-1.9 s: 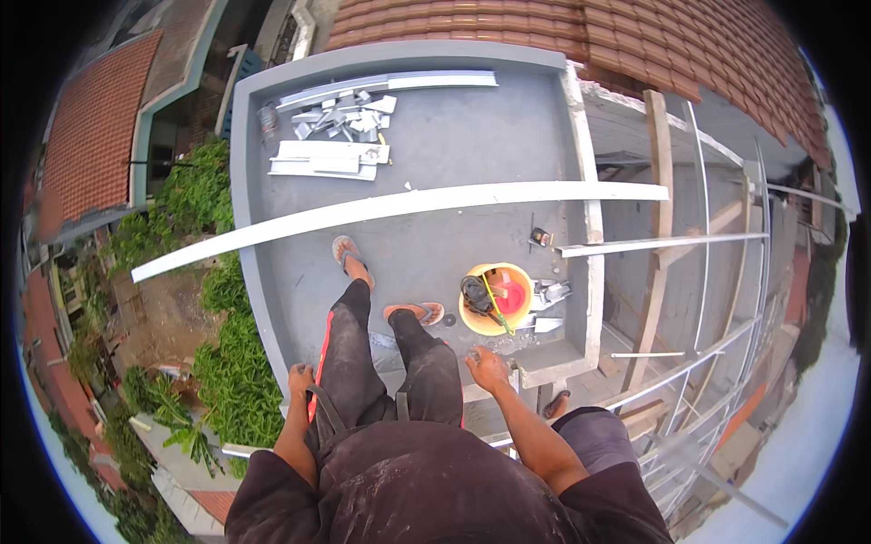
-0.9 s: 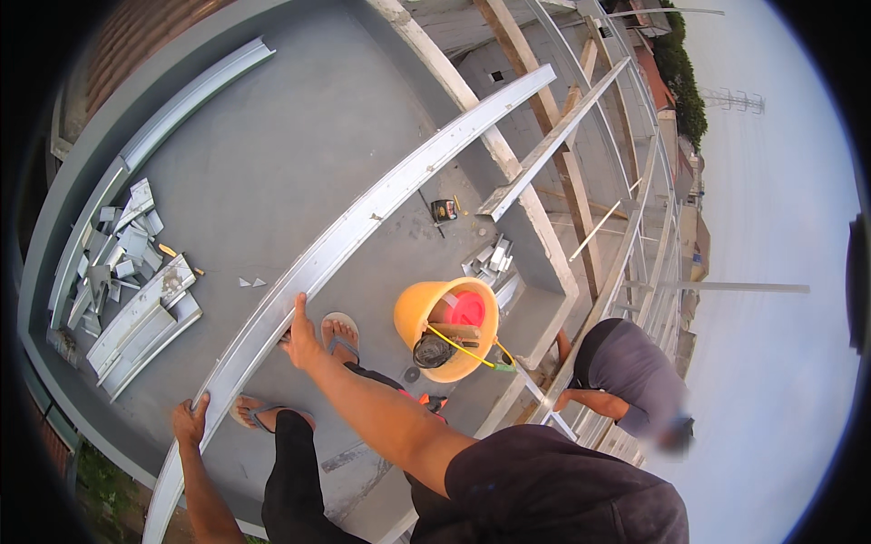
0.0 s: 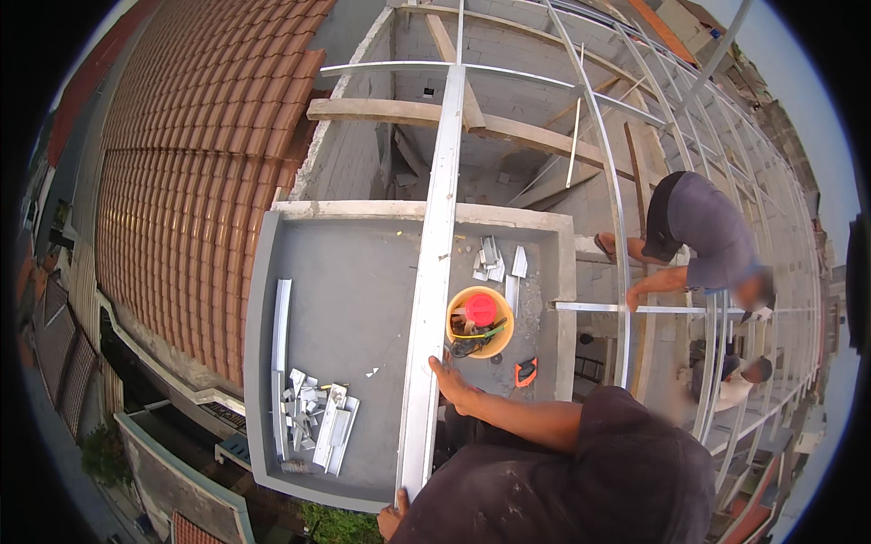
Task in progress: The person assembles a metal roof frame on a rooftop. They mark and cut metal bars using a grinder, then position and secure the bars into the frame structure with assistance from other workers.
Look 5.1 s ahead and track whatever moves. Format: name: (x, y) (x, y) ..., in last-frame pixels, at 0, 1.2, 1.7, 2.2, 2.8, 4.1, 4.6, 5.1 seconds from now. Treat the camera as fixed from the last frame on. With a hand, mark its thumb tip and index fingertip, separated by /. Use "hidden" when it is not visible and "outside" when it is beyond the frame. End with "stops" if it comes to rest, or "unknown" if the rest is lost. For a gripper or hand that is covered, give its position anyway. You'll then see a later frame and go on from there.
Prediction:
long silver metal channel bar: (430, 299) (449, 223) (477, 252) (452, 264) (353, 276) (407, 158) (450, 95) (491, 106)
right hand: (432, 358)/(436, 364) (403, 262)/(387, 285) (416, 280)/(395, 291) (414, 284)/(394, 289) (446, 314)/(424, 309) (508, 380)/(520, 394) (488, 363)/(501, 378) (455, 344)/(454, 356)

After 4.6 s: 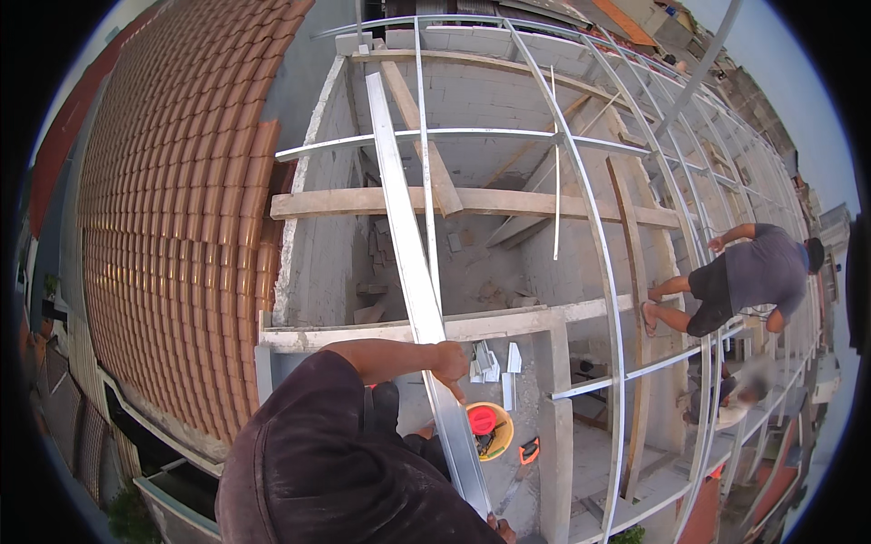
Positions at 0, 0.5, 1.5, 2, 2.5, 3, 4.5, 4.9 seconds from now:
long silver metal channel bar: (422, 306) (477, 272) (503, 282) (499, 281) (504, 255) (504, 220) (461, 267) (492, 288)
left hand: (460, 404)/(446, 371) (489, 354)/(472, 328) (471, 350)/(456, 351) (480, 369)/(481, 378) (474, 335)/(473, 348) (472, 279)/(470, 292) (454, 389)/(447, 390) (454, 398)/(448, 399)
right hand: (490, 517)/(502, 520) (462, 495)/(462, 498) (494, 428)/(487, 447) (487, 440)/(509, 431) (489, 497)/(497, 500) (491, 444)/(498, 455) (470, 285)/(472, 300) (458, 358)/(485, 346)

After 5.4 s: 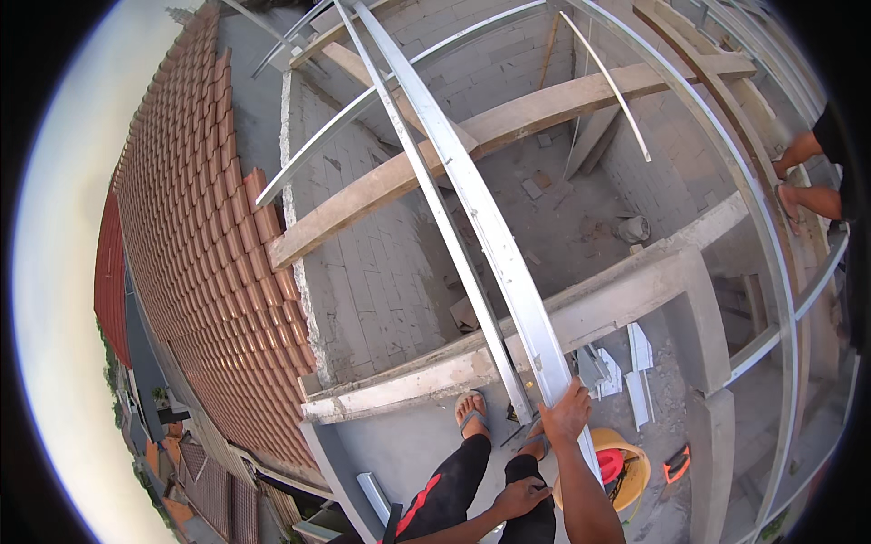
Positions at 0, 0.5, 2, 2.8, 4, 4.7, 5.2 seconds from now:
long silver metal channel bar: (459, 166) (456, 153) (492, 209) stops
left hand: (551, 490)/(541, 486) (519, 490)/(509, 480) outside/(519, 526) outside outside outside outside
right hand: (545, 405)/(577, 379) (556, 439)/(592, 411) outside outside outside outside outside

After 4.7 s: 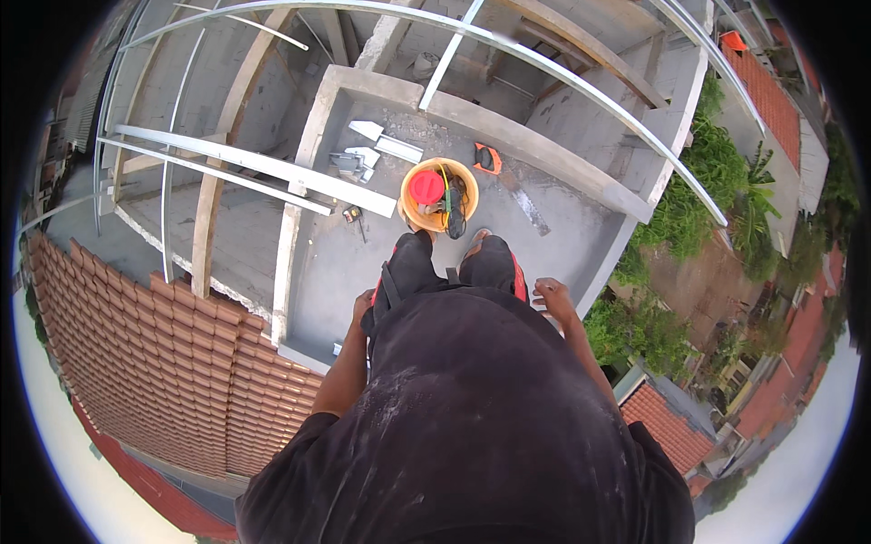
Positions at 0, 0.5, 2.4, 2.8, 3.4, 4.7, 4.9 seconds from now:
left hand: (379, 295)/(380, 290) (411, 274)/(410, 280) unknown
right hand: (536, 285)/(534, 284) (582, 263)/(579, 265) (572, 279)/(568, 281) (585, 264)/(580, 265) (588, 273)/(582, 276) (609, 302)/(606, 298) (615, 307)/(612, 303)

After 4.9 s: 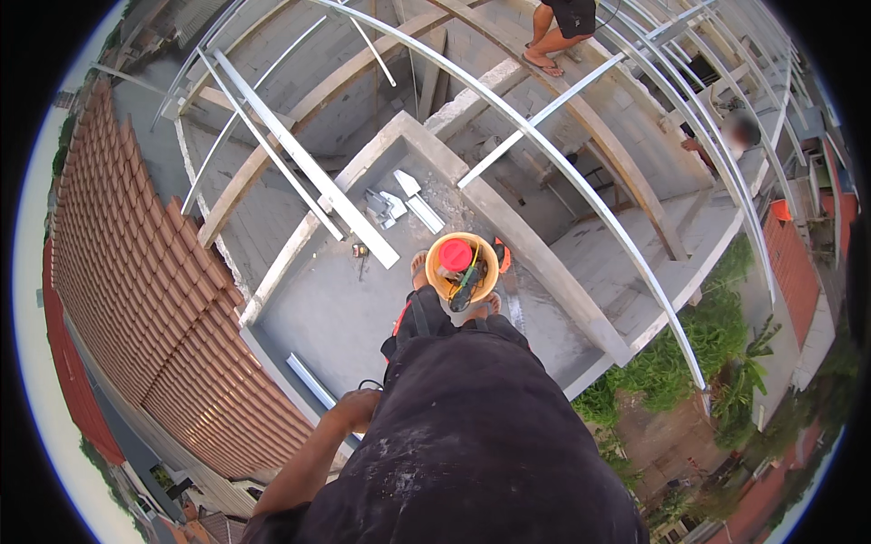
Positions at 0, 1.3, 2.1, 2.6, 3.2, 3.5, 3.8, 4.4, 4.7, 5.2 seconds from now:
left hand: (381, 421)/(388, 399) (418, 414)/(424, 355) (417, 418)/(423, 362) unknown
right hand: (548, 429)/(548, 425) (555, 449)/(558, 442) (562, 415)/(566, 406) (542, 450)/(547, 439) (445, 441)/(457, 428) (412, 429)/(425, 414) (408, 409)/(419, 394) (419, 353)/(430, 341) (442, 285)/(449, 279) (425, 140)/(436, 138)

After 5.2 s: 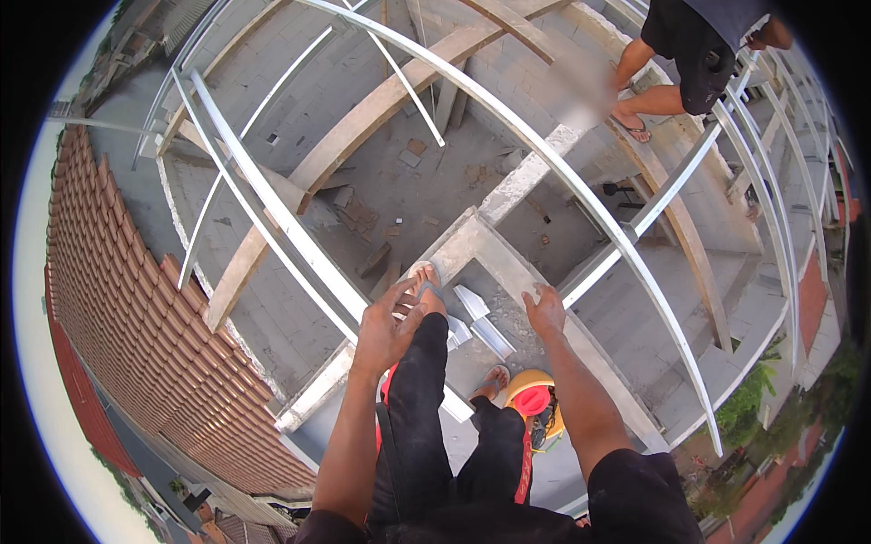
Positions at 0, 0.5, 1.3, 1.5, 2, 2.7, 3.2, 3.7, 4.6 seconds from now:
thin white plastic pipe: (397, 71) (397, 71) (397, 71) (403, 68) (389, 61) (432, 103) (465, 187) (521, 316) (510, 541)
left hand: (424, 309)/(413, 284) (411, 169)/(403, 176) (429, 130)/(429, 144) (434, 128)/(437, 139) (421, 120)/(420, 129) (468, 196)/(462, 206) (552, 347)/(546, 362) (548, 399)/(530, 379) (468, 420)/(476, 435)
right hand: (524, 296)/(535, 286) (492, 257)/(514, 243) (491, 257)/(514, 251) (491, 258)/(513, 252) (491, 260)/(512, 253) (491, 260)/(511, 251) (516, 259)/(522, 255) (579, 482)/(589, 476) outside

